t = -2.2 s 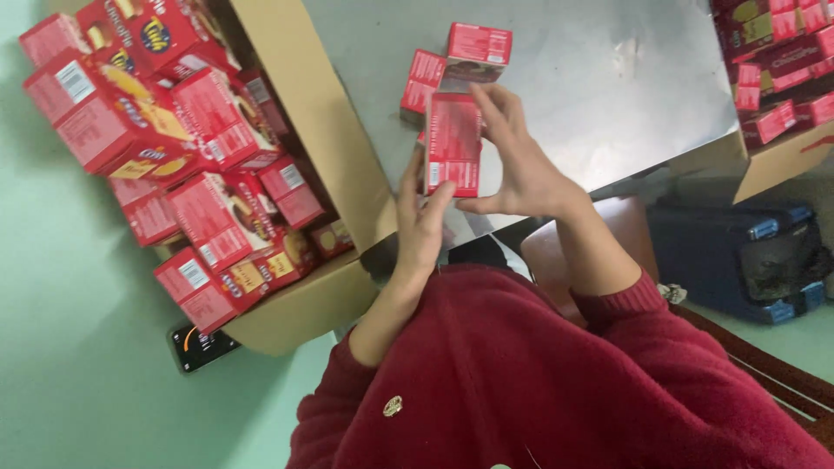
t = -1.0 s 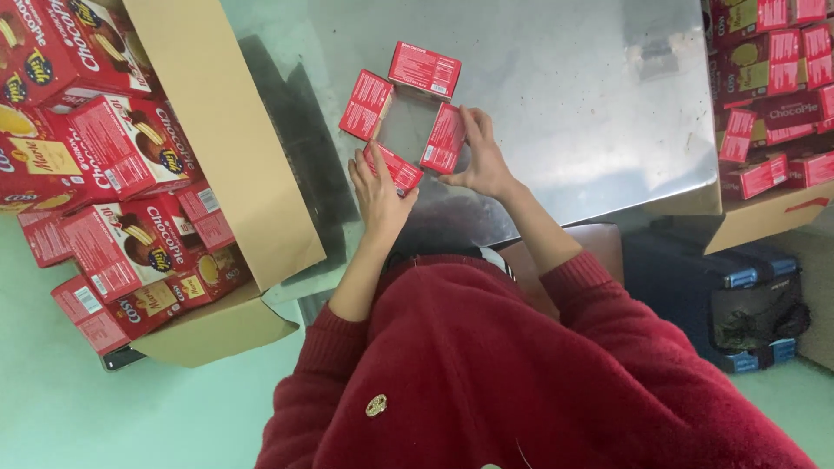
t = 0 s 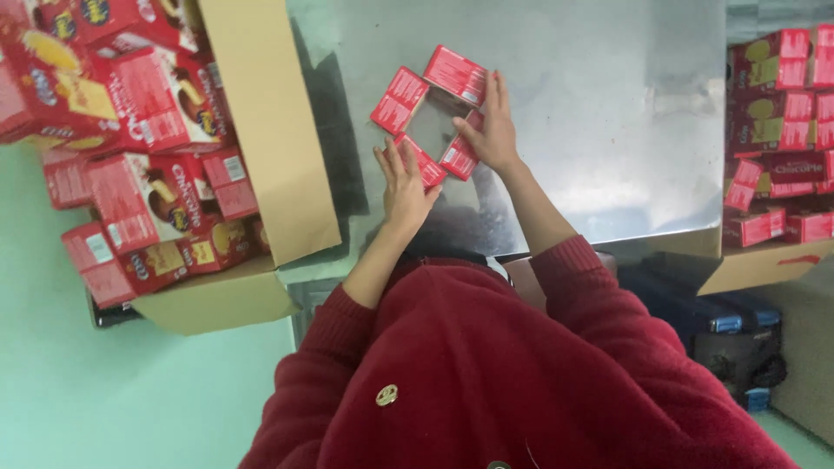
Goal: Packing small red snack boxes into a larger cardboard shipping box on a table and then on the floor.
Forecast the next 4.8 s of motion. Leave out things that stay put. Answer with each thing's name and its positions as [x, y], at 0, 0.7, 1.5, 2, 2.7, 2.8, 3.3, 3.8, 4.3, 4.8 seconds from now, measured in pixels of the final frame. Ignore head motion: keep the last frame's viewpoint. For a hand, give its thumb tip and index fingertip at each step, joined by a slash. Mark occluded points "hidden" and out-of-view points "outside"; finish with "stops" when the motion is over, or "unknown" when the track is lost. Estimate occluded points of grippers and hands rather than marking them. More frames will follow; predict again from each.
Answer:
red Cosy Marie biscuit box: [50, 91] [50, 91] [300, 124] [460, 142] [482, 53] [478, 53] [532, 59] [548, 100] [526, 97] [524, 101]
left hand: [439, 187]/[404, 141] [104, 91]/outside [302, 187]/[251, 109] [435, 174]/[421, 96] [445, 100]/[433, 44] [444, 96]/[429, 41] [471, 112]/[469, 54] [465, 143]/[490, 101] [474, 156]/[485, 108] [475, 156]/[486, 109]
right hand: [451, 116]/[490, 69] [308, 142]/[315, 70] [379, 162]/[372, 51] [467, 177]/[483, 104] [486, 84]/[516, 38] [478, 86]/[510, 42] [524, 89]/[563, 59] [531, 120]/[572, 113] [509, 130]/[549, 112] [517, 127]/[545, 109]

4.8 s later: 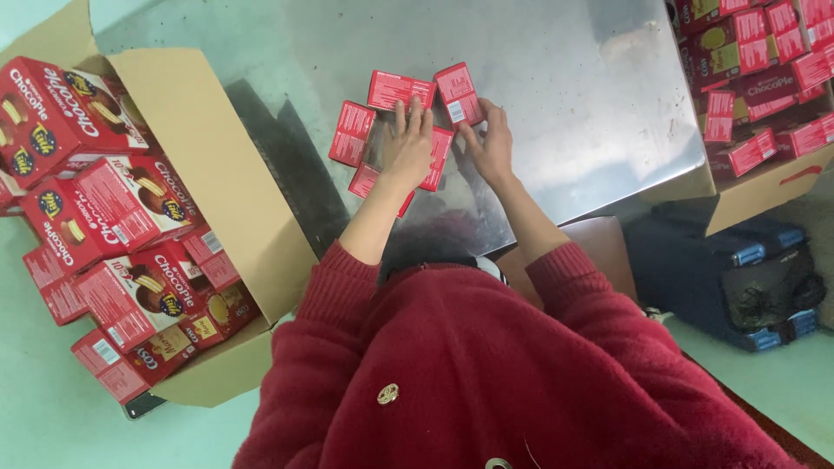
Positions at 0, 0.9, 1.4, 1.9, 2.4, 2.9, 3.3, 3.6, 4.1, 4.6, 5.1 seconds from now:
red ChocoPie snack box: [137, 296] [137, 296] [137, 296] [126, 288] [164, 297] [439, 205] [465, 192] [443, 203] [426, 219] [425, 216] [427, 222]
left hand: [430, 159]/[427, 112] [423, 145]/[420, 110] [241, 215]/[171, 208] [161, 289]/[85, 311] [183, 317]/[100, 307] [433, 239]/[418, 188] [451, 236]/[445, 195] [415, 226]/[398, 190] [408, 245]/[386, 203] [420, 244]/[390, 203] [305, 259]/[251, 241]
right hand: [458, 122]/[481, 97] [454, 106]/[481, 70] [263, 191]/[253, 146] [187, 302]/[100, 284] [194, 318]/[135, 252] [425, 213]/[444, 156] [460, 189]/[478, 158] [439, 196]/[456, 166] [421, 212]/[441, 186] [430, 208]/[441, 191] [413, 170]/[409, 145]

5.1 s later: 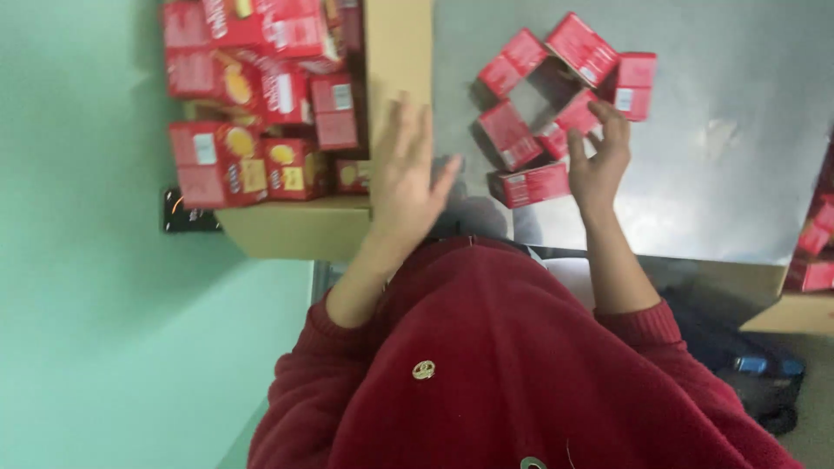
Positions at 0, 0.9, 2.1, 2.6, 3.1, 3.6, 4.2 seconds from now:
red Cosy Marie biscuit box: [215, 164] [215, 164] [477, 66] [460, 71] [457, 85] stops
red ChocoPie box with blue logo: [235, 18] [235, 18] [235, 18] [235, 18] [235, 18] [235, 18] outside
left hand: [460, 156]/[430, 109] [310, 158]/[267, 131] [479, 86]/[471, 40] [468, 91]/[451, 50] [481, 116]/[457, 76] [410, 40]/outside [280, 4]/outside
right hand: [572, 129]/[591, 101] [541, 151]/[544, 137] [523, 95]/[528, 65] [521, 83]/[522, 56] [490, 119]/[495, 52] [454, 53]/outside [355, 97]/[344, 54]

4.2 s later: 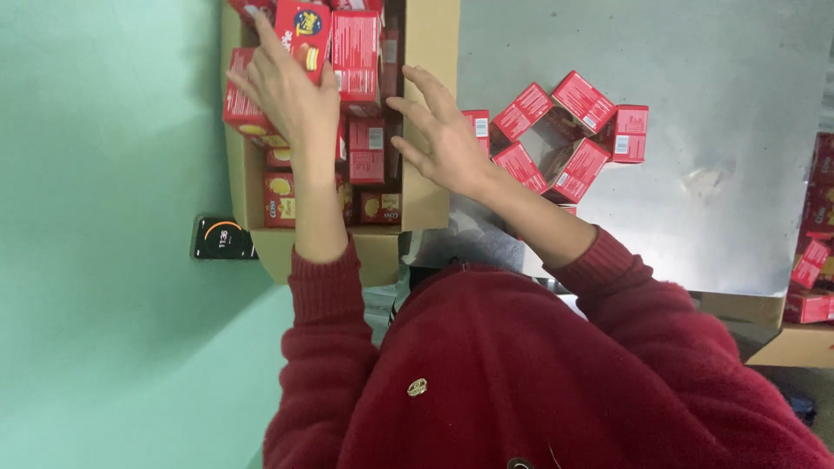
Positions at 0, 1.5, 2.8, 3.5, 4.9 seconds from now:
red ChocoPie box with blue logo: [302, 39] [533, 61] [552, 64] stops
red ChocoPie snack box: [357, 59] [357, 59] [339, 57] [584, 114] [611, 204]
left hand: [329, 61]/[258, 17] [504, 137]/[465, 103] [365, 89]/[305, 55] [563, 167]/[556, 101] [536, 242]/[571, 191]
right hand: [395, 137]/[389, 101] [546, 83]/[543, 35] [376, 109]/[371, 56] [572, 123]/[580, 89] [616, 195]/[629, 187]

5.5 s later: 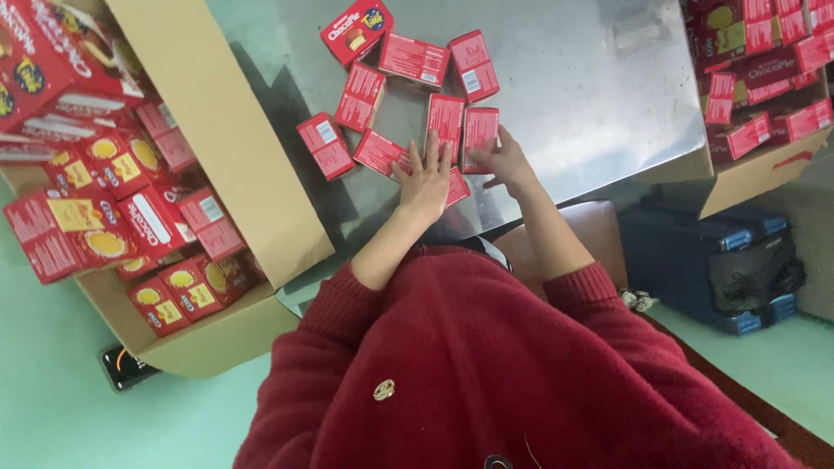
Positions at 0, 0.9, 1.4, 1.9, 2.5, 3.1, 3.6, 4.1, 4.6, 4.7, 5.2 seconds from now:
red Cosy Marie biscuit box: [68, 234] [68, 234] [59, 234] [201, 203] [535, 127] [505, 145] [495, 152] [504, 145] stops
red ChocoPie box with blue logo: [59, 55] [59, 55] [59, 55] [59, 55] [59, 55] [59, 55] [59, 55] [59, 55] [13, 31] [26, 58] [260, 87]
left hand: [436, 205]/[447, 146] [356, 168]/[301, 111] [108, 233]/outside [206, 236]/[118, 219] [478, 201]/[478, 139] [477, 194]/[494, 140] [464, 189]/[463, 131] [116, 119]/outside [55, 48]/outside [6, 72]/outside [233, 110]/[218, 74]
right hand: [465, 149]/[493, 121] [371, 133]/[377, 73] [159, 274]/[117, 208] [209, 226]/[232, 128] [537, 121]/[555, 90] [507, 142]/[521, 117] [482, 126]/[506, 76] [147, 116]/[120, 27] [112, 69]/[111, 27] [116, 78]/[126, 31] [268, 139]/[264, 55]

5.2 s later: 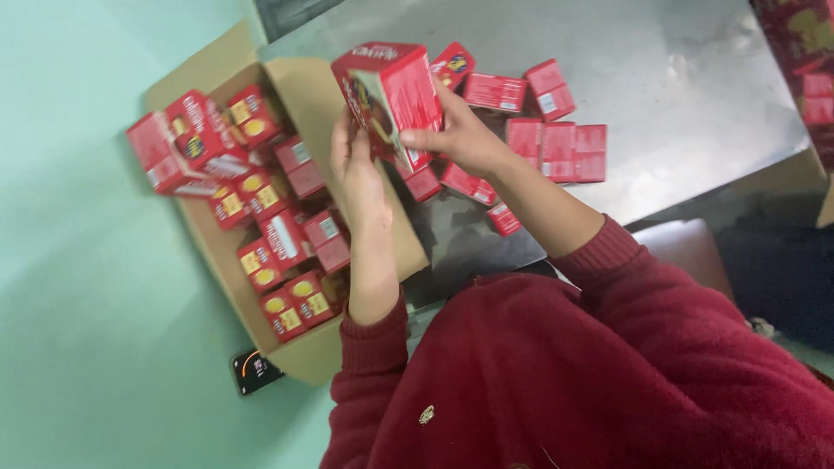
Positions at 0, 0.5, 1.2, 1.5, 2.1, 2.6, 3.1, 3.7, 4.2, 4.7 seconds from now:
red ChocoPie box with blue logo: [388, 104] [578, 52] [609, 62] [586, 73] [566, 78] [575, 79] stops
red ChocoPie box with blue logo: [202, 134] [202, 134] [202, 134] [202, 134] [202, 134] [202, 134] [186, 140] [219, 149] [234, 164] [296, 157]
left hand: [361, 129]/[350, 103] [549, 74]/[533, 46] [584, 132]/[576, 89] [590, 128]/[571, 96] [576, 152]/[563, 121] [419, 114]/[390, 86] [228, 196]/[198, 185] [222, 198]/[238, 186] [223, 187]/[213, 180] [287, 200]/[207, 161]
right hand: [400, 138]/[394, 78] [572, 79]/[576, 36] [599, 68]/[600, 49] [583, 78]/[578, 66] [561, 105]/[571, 69] [442, 93]/[437, 58] [218, 182]/[164, 123] [226, 194]/[153, 128] [257, 220]/[213, 158] [327, 191]/[322, 98]

